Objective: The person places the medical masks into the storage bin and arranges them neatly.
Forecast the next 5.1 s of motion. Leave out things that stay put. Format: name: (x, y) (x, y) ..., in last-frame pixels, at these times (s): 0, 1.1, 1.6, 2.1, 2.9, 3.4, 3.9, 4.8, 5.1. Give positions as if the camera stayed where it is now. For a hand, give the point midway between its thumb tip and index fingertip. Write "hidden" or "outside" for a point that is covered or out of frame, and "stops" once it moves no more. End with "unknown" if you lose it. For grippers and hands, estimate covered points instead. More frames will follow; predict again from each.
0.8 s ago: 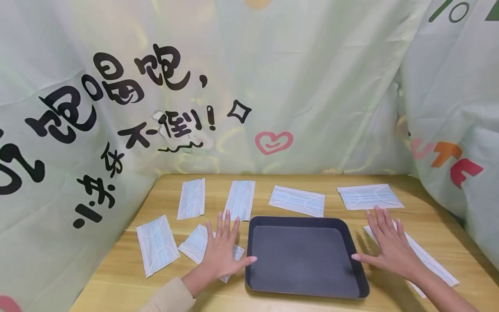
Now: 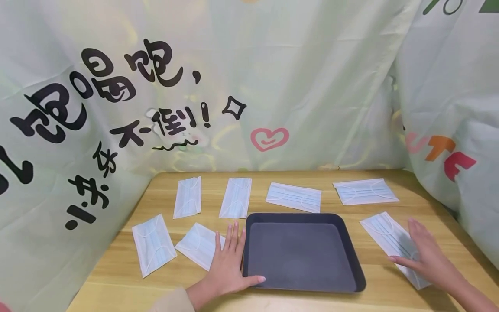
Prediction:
light blue medical mask: (398, 246) (402, 247) (403, 248) (405, 248) (400, 236) (402, 221) (373, 228) (318, 241) (308, 248)
right hand: (405, 240) (444, 262) (448, 272) (454, 262) (444, 234) (449, 217) unknown

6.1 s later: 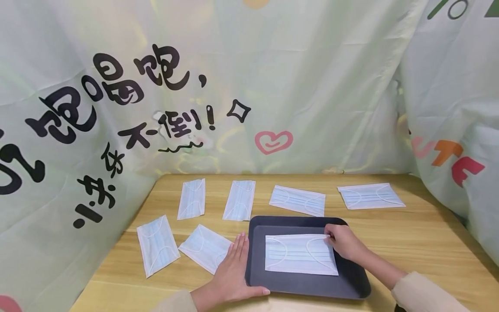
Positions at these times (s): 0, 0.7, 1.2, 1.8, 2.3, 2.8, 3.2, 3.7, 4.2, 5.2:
light blue medical mask: (370, 196) (370, 196) (370, 196) (370, 196) (371, 196) (372, 197) (372, 197) (375, 201) (379, 207) (382, 217)
right hand: (331, 242) (338, 224) (353, 214) (360, 206) (363, 210) (365, 214) (367, 214) (367, 219) (370, 226) (373, 236)

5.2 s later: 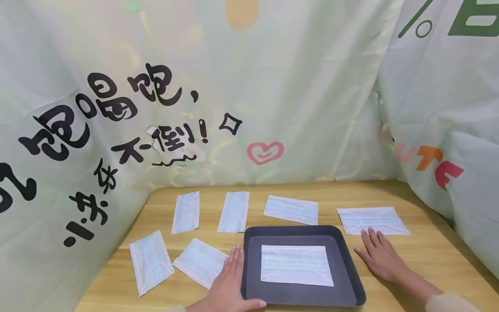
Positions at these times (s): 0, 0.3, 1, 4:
light blue medical mask: (372, 221) (374, 223) (377, 226) (381, 229)
right hand: (366, 241) (366, 243) (370, 241) (419, 232)

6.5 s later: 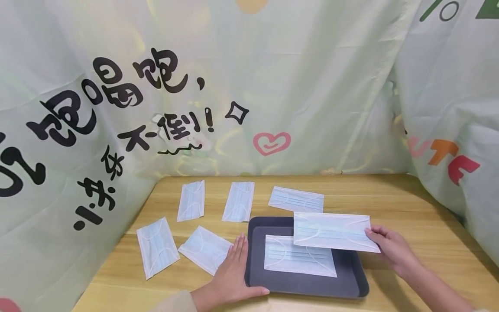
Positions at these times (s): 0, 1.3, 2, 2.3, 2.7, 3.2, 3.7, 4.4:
light blue medical mask: (334, 231) (301, 251) (300, 251) stops
right hand: (369, 233) (335, 248) (335, 247) (338, 250) (340, 247) (345, 212) (334, 188) (321, 173)

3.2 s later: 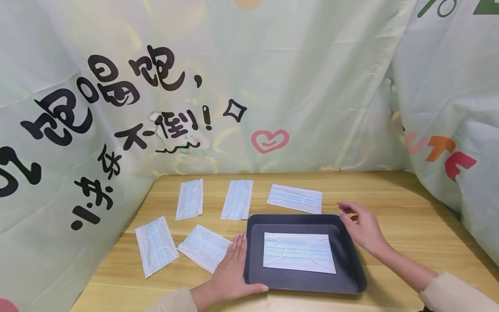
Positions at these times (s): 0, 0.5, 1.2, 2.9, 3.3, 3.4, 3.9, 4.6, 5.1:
light blue medical mask: (295, 198) (295, 198) (295, 198) (294, 200) (296, 199) (296, 199) (296, 197) (303, 189) (309, 187)
right hand: (344, 209) (332, 186) (319, 171) (324, 198) unknown

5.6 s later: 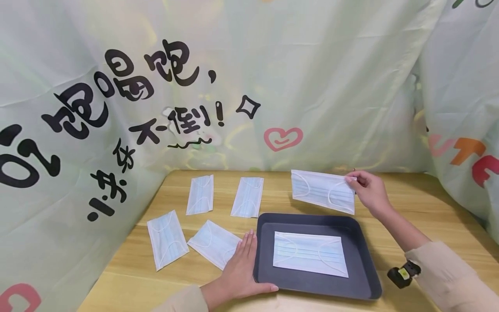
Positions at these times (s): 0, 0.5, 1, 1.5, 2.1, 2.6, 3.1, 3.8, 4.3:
light blue medical mask: (323, 191) (322, 198) (323, 210) (319, 231) (312, 245) (313, 248) (312, 250) (307, 256) (310, 252)
right hand: (352, 178) (352, 186) (354, 199) (350, 219) (340, 231) (338, 235) (342, 236) (335, 238) (339, 236)

